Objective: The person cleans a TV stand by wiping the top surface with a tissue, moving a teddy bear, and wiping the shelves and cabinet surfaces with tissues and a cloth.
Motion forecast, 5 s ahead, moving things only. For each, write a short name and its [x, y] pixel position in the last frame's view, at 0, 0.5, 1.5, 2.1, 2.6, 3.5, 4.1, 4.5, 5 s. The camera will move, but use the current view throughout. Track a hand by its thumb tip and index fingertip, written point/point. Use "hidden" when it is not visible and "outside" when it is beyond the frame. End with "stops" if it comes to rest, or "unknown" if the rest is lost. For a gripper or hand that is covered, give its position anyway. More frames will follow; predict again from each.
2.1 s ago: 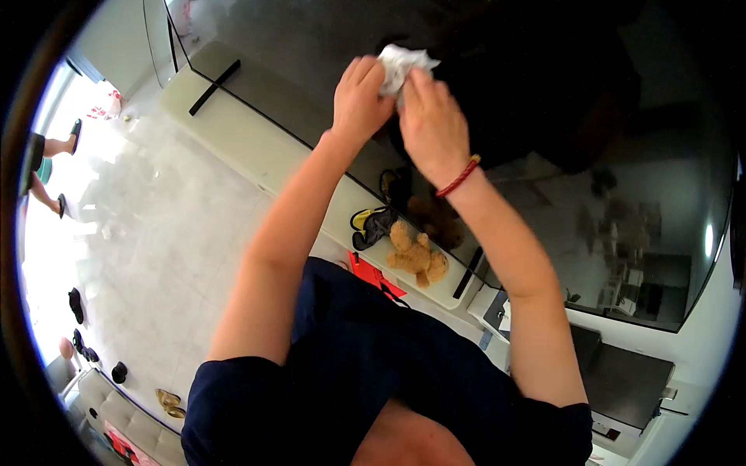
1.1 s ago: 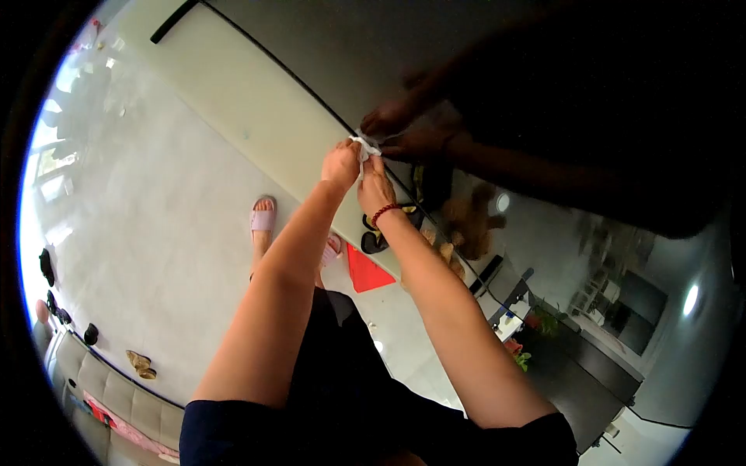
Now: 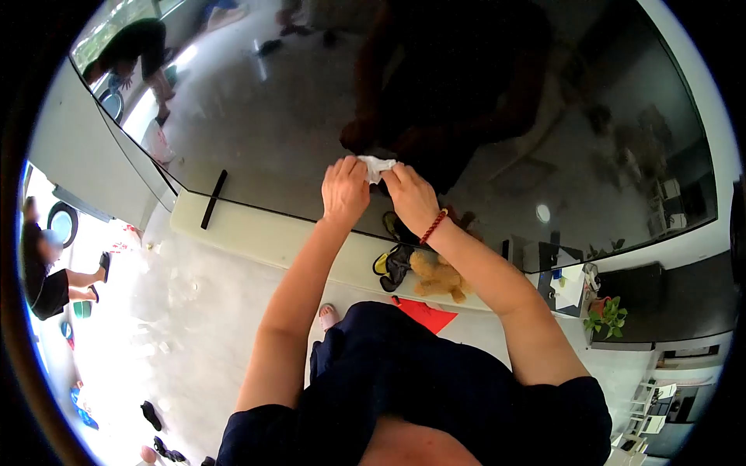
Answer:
white tissue: [375, 168] [468, 91] [470, 160] [427, 206] [409, 237] [551, 175] [440, 223] [411, 238] [520, 227]
left hand: [360, 176]/[363, 168] [443, 100]/[455, 84] [449, 171]/[461, 159] [414, 217]/[422, 207] [399, 243]/[402, 237] [552, 182]/[554, 168] [428, 242]/[440, 226] [400, 256]/[408, 245] [450, 249]/[460, 232]
right hand: [389, 184]/[387, 176] [476, 114]/[472, 101] [479, 181]/[479, 169] [435, 227]/[435, 214] [412, 250]/[412, 241] [555, 183]/[568, 182] [437, 235]/[444, 226] [412, 248]/[413, 244] [511, 238]/[524, 235]

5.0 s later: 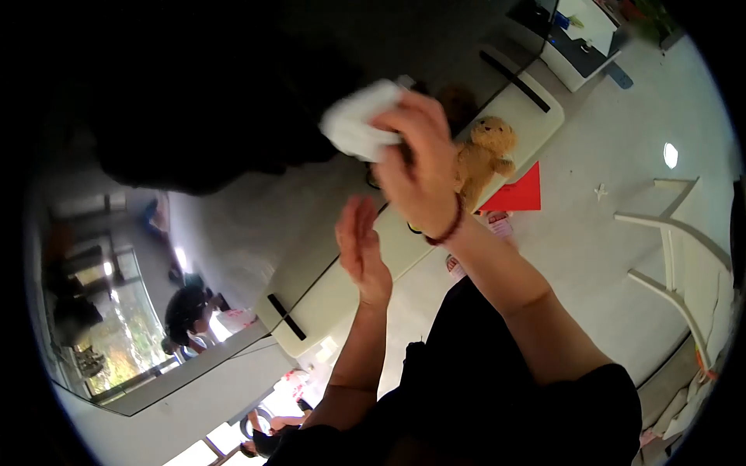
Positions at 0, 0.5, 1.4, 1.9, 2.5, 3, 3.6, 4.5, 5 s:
white tissue: [361, 120] [384, 126] [289, 172] [428, 165] [422, 125] [396, 60] [467, 80] [511, 75] [520, 55]
left hand: [367, 231]/[353, 201] [372, 168]/[363, 139] [349, 239]/[352, 222] [377, 219]/[380, 206] [398, 198]/[399, 185] [388, 202]/[393, 188] [455, 124]/[447, 99] [495, 97]/[483, 78] [494, 95]/[483, 88]
right hand: [380, 145]/[379, 120] [380, 143]/[381, 135] [293, 198]/[294, 198] [431, 165]/[436, 160] [419, 131]/[426, 124] [391, 94]/[402, 69] [464, 91]/[473, 78] [503, 80]/[505, 70] [508, 66]/[514, 56]

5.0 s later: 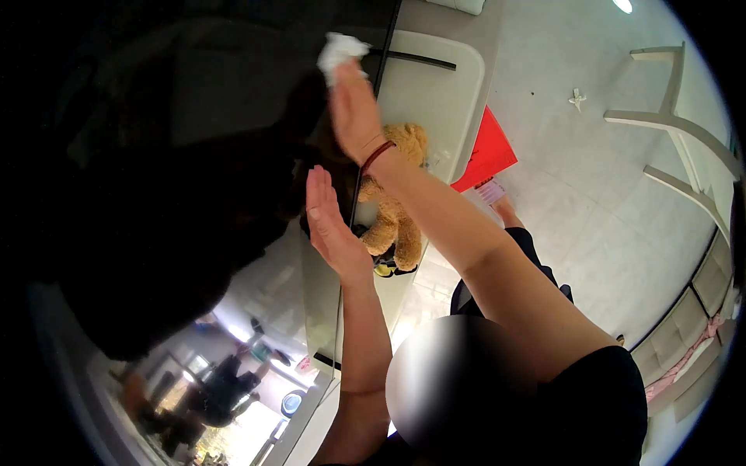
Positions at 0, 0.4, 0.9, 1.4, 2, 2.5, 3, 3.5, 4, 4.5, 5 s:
white tissue: [342, 55] [165, 60] outside [384, 65] [389, 44] outside outside [380, 69] [396, 22] [378, 71] [375, 115]
left hand: [310, 210]/[312, 173] [298, 203]/[305, 161] [316, 156]/[320, 128] [340, 153]/[343, 129] [357, 130]/[357, 115] [345, 134]/[351, 112] [351, 138]/[351, 119] [404, 162]/[389, 147] [409, 169]/[392, 151] [408, 174]/[395, 154] [412, 203]/[392, 177]
right hand: [335, 87]/[335, 63] [169, 149]/[148, 97] outside/[380, 8] [379, 63]/[380, 62] [391, 38]/[392, 36] outside outside [383, 70]/[383, 62] [395, 13]/[402, 16] [377, 65]/[386, 68] [370, 112]/[382, 111]

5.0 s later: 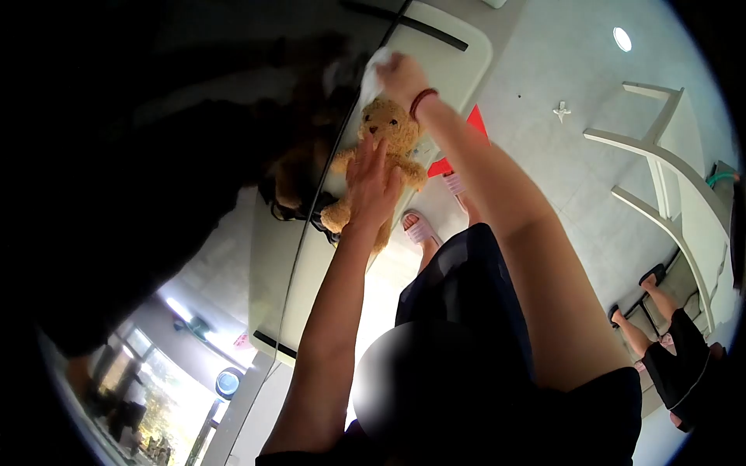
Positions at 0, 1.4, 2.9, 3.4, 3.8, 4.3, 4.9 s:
white tissue: [375, 72] [405, 81] hidden [427, 8] outside [449, 0] [461, 18]
tan teddy bear: [382, 167] [358, 186] [427, 118] [430, 120] [429, 119] [427, 118] [414, 107]
left hand: [398, 171]/[382, 139] [379, 217]/[339, 184] [438, 141]/[425, 95] [437, 142]/[423, 98] [437, 143]/[424, 97] [438, 141]/[423, 98] [432, 132]/[400, 94]
right hand: [372, 67]/[383, 70] [422, 98]/[412, 78] [398, 10]/[394, 7] [436, 24]/[423, 18] [448, 0]/outside [450, 11]/[443, 3] [471, 18]/[468, 14]

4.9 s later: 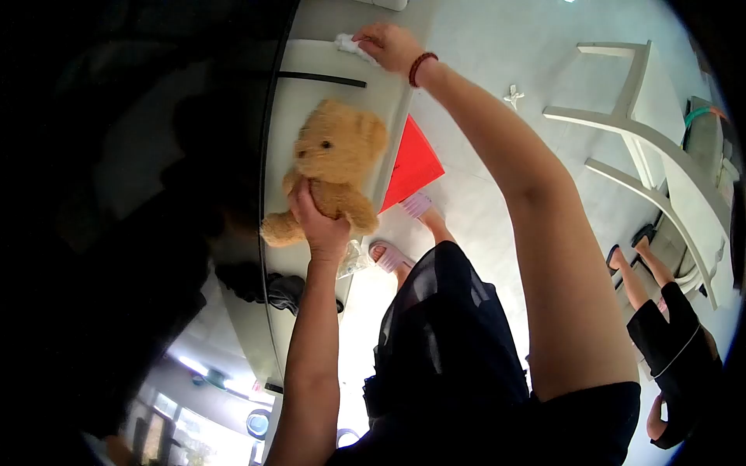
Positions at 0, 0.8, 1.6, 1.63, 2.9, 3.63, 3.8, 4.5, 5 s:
white tissue: [352, 45] [349, 64] [460, 147] [459, 146] [294, 159] [345, 219] [356, 155] [281, 196] [394, 124]
tan teddy bear: [325, 178] [313, 180] [340, 32] [343, 34] [420, 62] stops
left hand: [351, 201]/[303, 173] [340, 191]/[290, 171] [350, 40]/[369, 3] [347, 40]/[364, 4] [347, 274]/[336, 251] [351, 274]/[337, 251] [351, 274]/[337, 251] [352, 274]/[338, 251] [356, 272]/[342, 250]
right hand: [364, 41]/[360, 37] [354, 66]/[339, 66] [472, 149]/[462, 138] [471, 148]/[461, 137] [301, 165]/[282, 146] [351, 223]/[330, 211] [363, 165]/[344, 144] [286, 210]/[271, 205] [398, 112]/[404, 98]

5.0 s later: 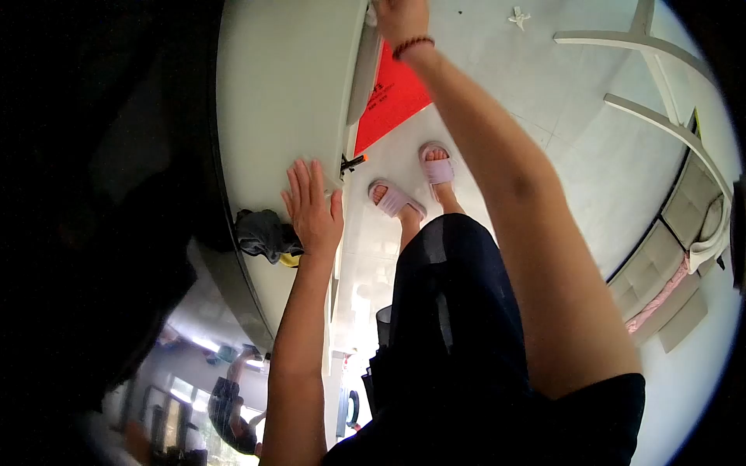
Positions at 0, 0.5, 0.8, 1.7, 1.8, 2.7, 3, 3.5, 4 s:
white tissue: [372, 14] [333, 55] [324, 155] [299, 166] [299, 166] [314, 153] [287, 136] [238, 189] [286, 152]
black and yellow cloth: [268, 236] [268, 236] [268, 236] [280, 226] [280, 227] [277, 40] [327, 36] stops
small clear plastic bag: hidden hidden [257, 158] [277, 254] [273, 264] [189, 126] [275, 223] hidden hidden
small white box: hidden hidden hidden hidden hidden hidden hidden [242, 233] [262, 242]
left hand: [337, 193]/[315, 161] [323, 188]/[313, 167] [240, 158]/[247, 137] [287, 243]/[271, 251] [280, 252]/[276, 249] [212, 110]/[197, 95] [287, 216]/[285, 207] [265, 250]/[238, 235] [279, 249]/[271, 247]
right hand: outside [351, 69]/[333, 57] [339, 171]/[316, 167] [319, 182]/[295, 177] [318, 181]/[297, 177] [325, 177]/[305, 172] [312, 146]/[283, 135] [245, 189]/[229, 173] [301, 156]/[286, 142]

